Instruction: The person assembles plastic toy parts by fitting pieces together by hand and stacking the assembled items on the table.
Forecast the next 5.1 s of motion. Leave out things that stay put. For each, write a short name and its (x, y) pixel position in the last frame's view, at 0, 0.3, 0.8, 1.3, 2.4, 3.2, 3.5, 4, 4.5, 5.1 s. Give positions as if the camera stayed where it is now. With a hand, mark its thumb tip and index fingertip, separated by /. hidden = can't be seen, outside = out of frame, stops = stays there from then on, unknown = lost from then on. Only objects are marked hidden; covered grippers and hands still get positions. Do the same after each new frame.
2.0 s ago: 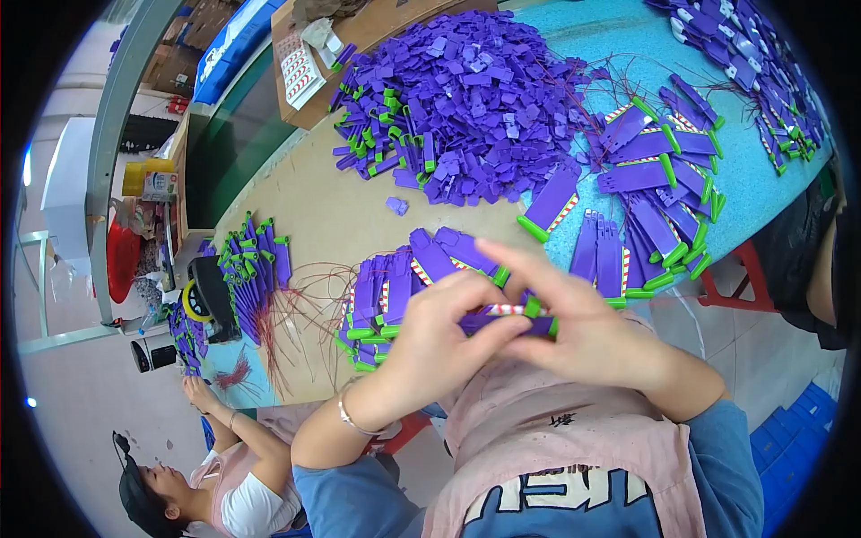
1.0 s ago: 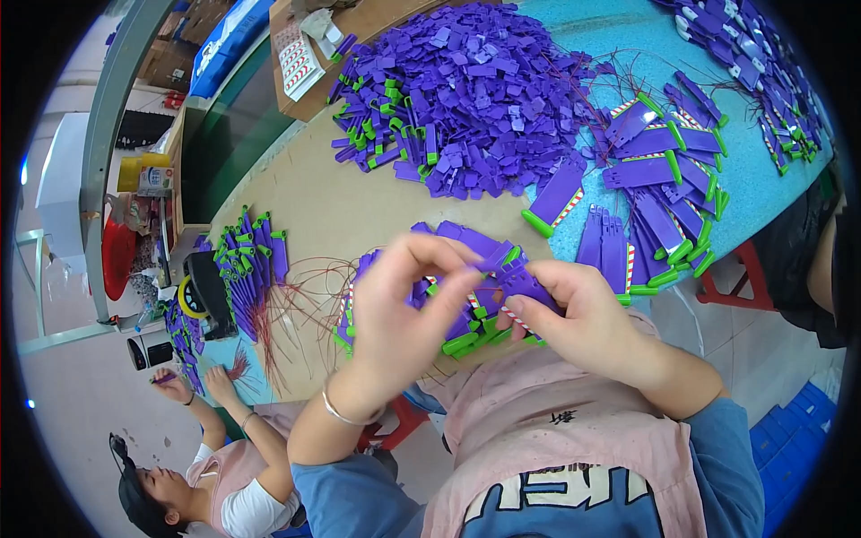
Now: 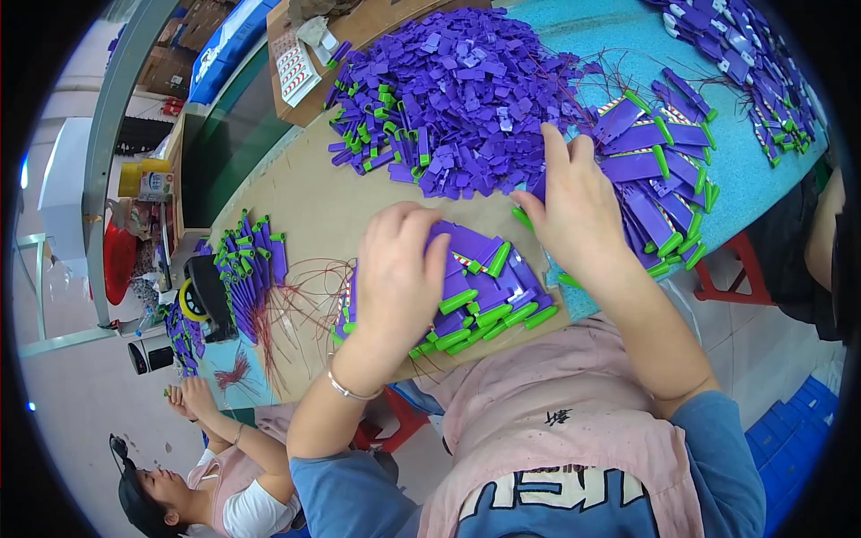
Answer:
purple toy wing with green tip: (535, 196) (547, 195) (561, 200) (575, 176) (491, 215) (550, 280) (546, 311) (542, 294) (545, 346) (547, 293)
stack of purple toy wings: (457, 289) (419, 292) (374, 309) (384, 306) stops
purple and green wired clip: hidden hidden hidden hidden hidden (501, 243) (526, 295) hidden hidden hidden
small purple cover plate: hidden hidden hidden hidden hidden hidden hidden hidden (451, 198) (495, 253)
left hand: (443, 244)/(435, 219) (545, 324)/(544, 273) (467, 294)/(462, 256) (381, 120)/(368, 114) (469, 320)/(464, 298) (497, 270)/(478, 219) (519, 305)/(518, 268) (475, 254)/(476, 278) (461, 211)/(441, 198) (479, 256)/(480, 247)
right hand: (531, 191)/(552, 131) (539, 190)/(563, 124) (556, 213)/(561, 141) (559, 193)/(561, 172) (494, 224)/(485, 214) (555, 277)/(537, 291) (541, 309)/(528, 311) (538, 326)/(519, 257) (531, 366)/(539, 349) (528, 302)/(519, 304)

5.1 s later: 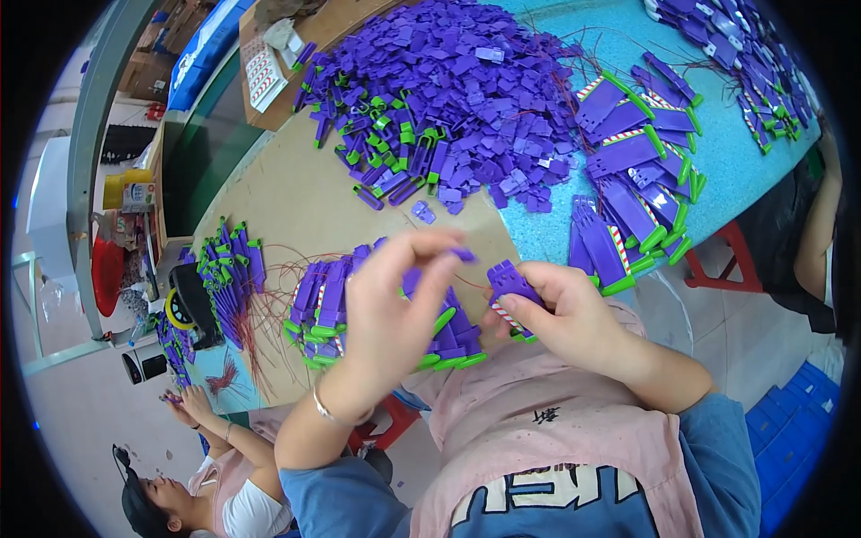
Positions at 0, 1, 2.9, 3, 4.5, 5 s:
purple toy wing with green tip: (517, 295) (471, 283) (471, 283) (471, 283) hidden hidden
purple toy wing with green tip: (603, 250) (598, 243) (514, 319) (514, 324) (507, 292) (473, 271)
left hand: (445, 258)/(446, 248) (434, 250)/(433, 243) (407, 205)/(410, 230) (424, 210)/(418, 220) (490, 285)/(483, 280) (360, 207)/(368, 192)
right hand: (500, 303)/(492, 304) (599, 276)/(605, 233) (507, 334)/(499, 309) (506, 339)/(502, 315) (517, 308)/(534, 293) (607, 229)/(601, 166)

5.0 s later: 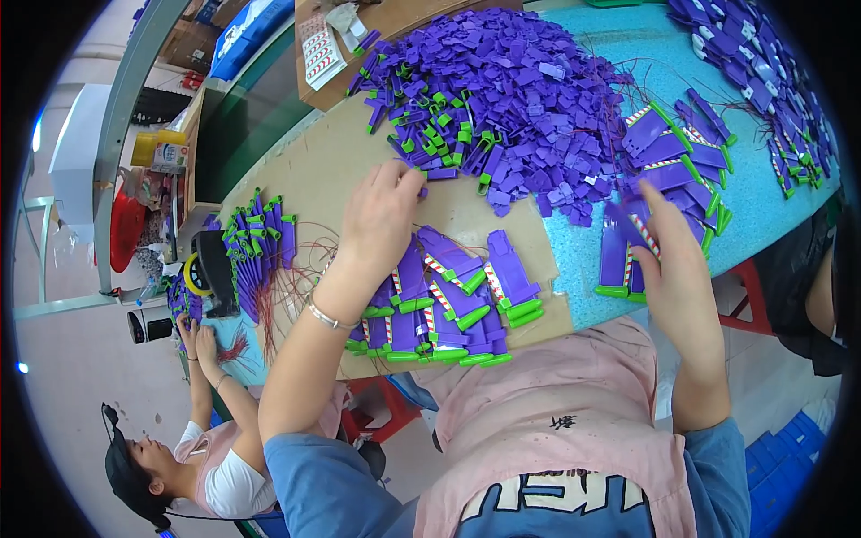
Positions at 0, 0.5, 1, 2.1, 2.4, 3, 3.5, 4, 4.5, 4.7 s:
purple toy wing with green tip: (638, 226) (549, 288) (533, 315) (553, 300) (552, 296) (500, 269) (500, 269) hidden hidden hidden
purple toy wing with green tip: hidden (661, 180) (661, 180) (661, 180) (661, 180) (663, 184) (655, 201) (548, 291) (535, 316) (548, 298)
purple and green wired clip: (420, 191) (512, 248) (539, 300) hidden hidden hidden hidden hidden hidden hidden
purple and green wired clip: hidden hidden hidden hidden hidden hidden (454, 184) (490, 243) (533, 305) hidden
left hand: (406, 196)/(417, 183) (504, 275)/(502, 248) (536, 308)/(525, 296) (528, 289)/(546, 271) (530, 281)/(531, 261) (443, 201)/(443, 188) (444, 203)/(441, 187) (501, 275)/(483, 218) (539, 307)/(527, 303) (520, 267)/(512, 297)
right hand: (639, 250)/(642, 190) (556, 283)/(529, 293) (523, 327)/(527, 236) (538, 303)/(531, 296) (540, 303)/(542, 300) (678, 186)/(679, 161) (656, 214)/(654, 199) (550, 287)/(531, 292) (528, 317)/(520, 246) (540, 314)/(524, 248)

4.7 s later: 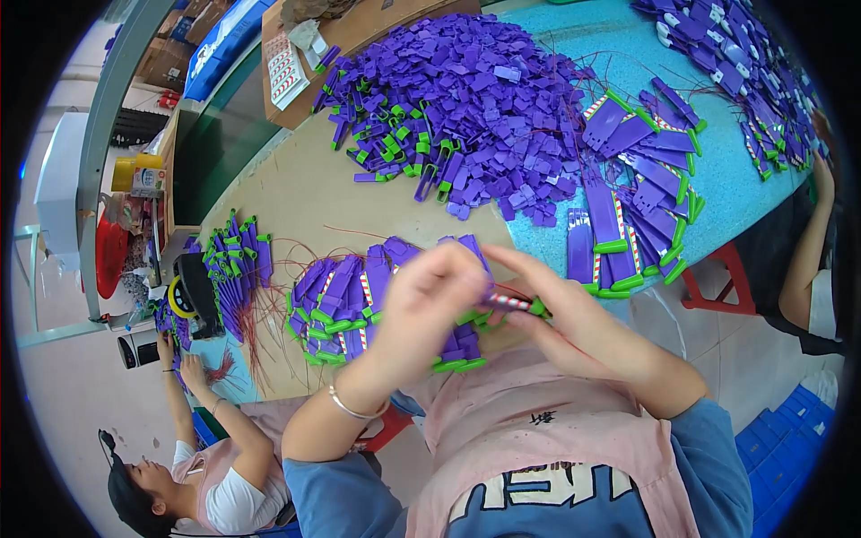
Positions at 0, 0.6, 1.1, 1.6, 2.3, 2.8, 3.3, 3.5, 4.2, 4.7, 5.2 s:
purple toy wing with green tip: (511, 303) (523, 311) (529, 302) (438, 295) hidden hidden hidden hidden hidden hidden hidden
purple toy wing with green tip: hidden hidden hidden hidden (545, 246) (527, 302) (521, 313) (524, 325) (541, 299) (531, 302) (466, 272)
purple and green wired clip: hidden hidden hidden hidden (458, 218) (496, 295) hidden hidden hidden hidden hidden
small purple cover plate: hidden (457, 211) (503, 286) hidden hidden hidden hidden hidden hidden hidden hidden
left hand: (479, 275)/(474, 305) (455, 224)/(454, 211) (492, 283)/(482, 273) (424, 253)/(425, 255) (461, 237)/(448, 195) (497, 310)/(498, 288) (445, 214)/(450, 271) (511, 209)/(509, 205) (520, 297)/(513, 280) (509, 289)/(503, 282) (364, 187)/(358, 173)
right hand: (506, 319)/(484, 255) (507, 328)/(507, 330) (506, 313)/(507, 308) (558, 257)/(567, 229) (550, 264)/(531, 247) (512, 333)/(503, 321) (522, 336)/(504, 286) (520, 342)/(515, 312) (522, 311)/(519, 302) (522, 313)/(523, 299) (569, 260)/(575, 186)

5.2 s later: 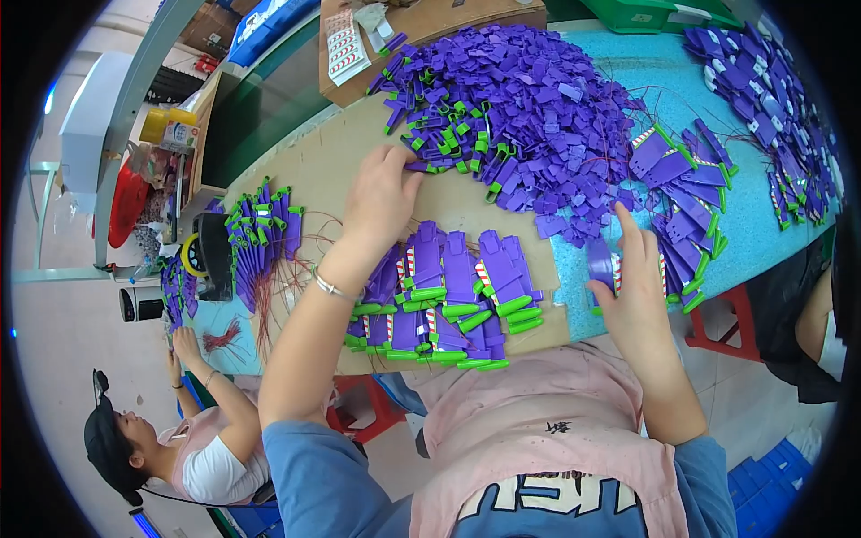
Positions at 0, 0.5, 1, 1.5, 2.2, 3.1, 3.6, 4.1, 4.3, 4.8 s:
purple toy wing with green tip: (604, 269) (556, 290) (554, 317) (562, 322) (562, 316) (455, 330) (442, 278) (436, 277) (444, 269) hidden
purple and green wired clip: (424, 167) (524, 247) (534, 299) hidden hidden hidden hidden hidden hidden hidden
left hand: (415, 174)/(411, 159) (515, 273)/(510, 218) (543, 304)/(525, 300) (560, 287)/(544, 309) (528, 244)/(517, 234) (423, 304)/(424, 289) (410, 298)/(400, 285) (427, 319)/(417, 306) (434, 278)/(430, 261) (486, 163)/(478, 157)
right hand: (600, 278)/(619, 209) (558, 283)/(541, 291) (530, 334)/(537, 248) (546, 343)/(559, 245) (546, 328)/(542, 329) (495, 337)/(485, 317) (447, 271)/(435, 247) (438, 272)/(429, 250) (464, 272)/(460, 249) (634, 298)/(647, 256)

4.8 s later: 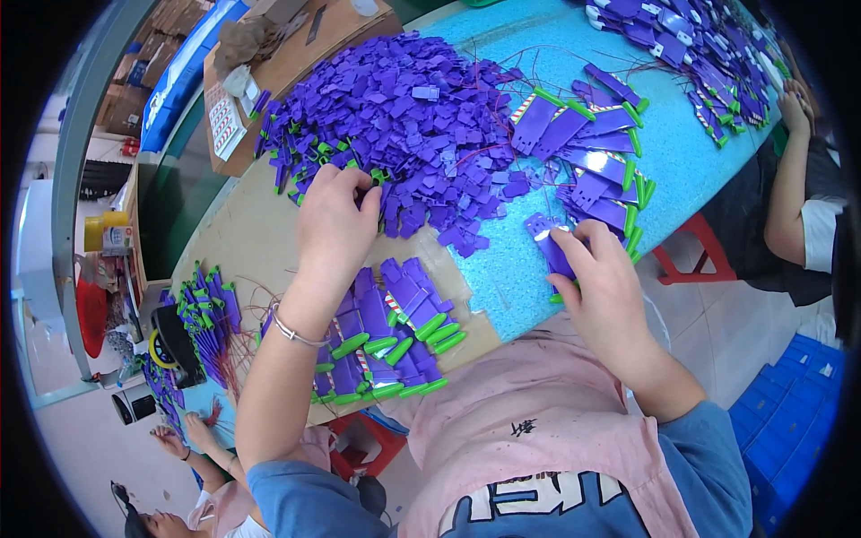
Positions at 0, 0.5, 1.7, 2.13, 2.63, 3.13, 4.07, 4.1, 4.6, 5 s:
purple toy wing with green tip: (554, 250) (515, 272) (487, 333) (493, 325) (492, 310) (498, 320) (410, 304) (410, 304) hidden hidden
purple toy wing with green tip: hidden hidden (559, 261) (559, 261) (559, 261) (559, 261) (510, 292) (501, 298) (492, 304) (501, 327)
purple and green wired clip: (366, 188) (351, 167) (497, 330) hidden hidden hidden hidden hidden hidden hidden
purple and green wired clip: hidden hidden hidden hidden hidden hidden (409, 238) (429, 260) (445, 277) (475, 324)
small purple cover plate: hidden hidden hidden (405, 219) (469, 299) hidden hidden hidden hidden hidden
left hand: (373, 193)/(364, 190) (327, 157)/(349, 160) (471, 316)/(461, 330) (411, 216)/(399, 223) (459, 308)/(450, 297) (471, 317)/(466, 308) (388, 251)/(388, 231) (403, 271)/(406, 248) (453, 311)/(437, 255) (472, 345)/(482, 304)
right hand: (563, 279)/(562, 233) (527, 296)/(522, 260) (473, 344)/(454, 268) (490, 342)/(482, 319) (479, 326)/(472, 331) (478, 330)/(483, 326) (517, 305)/(505, 291) (508, 313)/(493, 311) (499, 300)/(479, 308) (482, 351)/(490, 353)

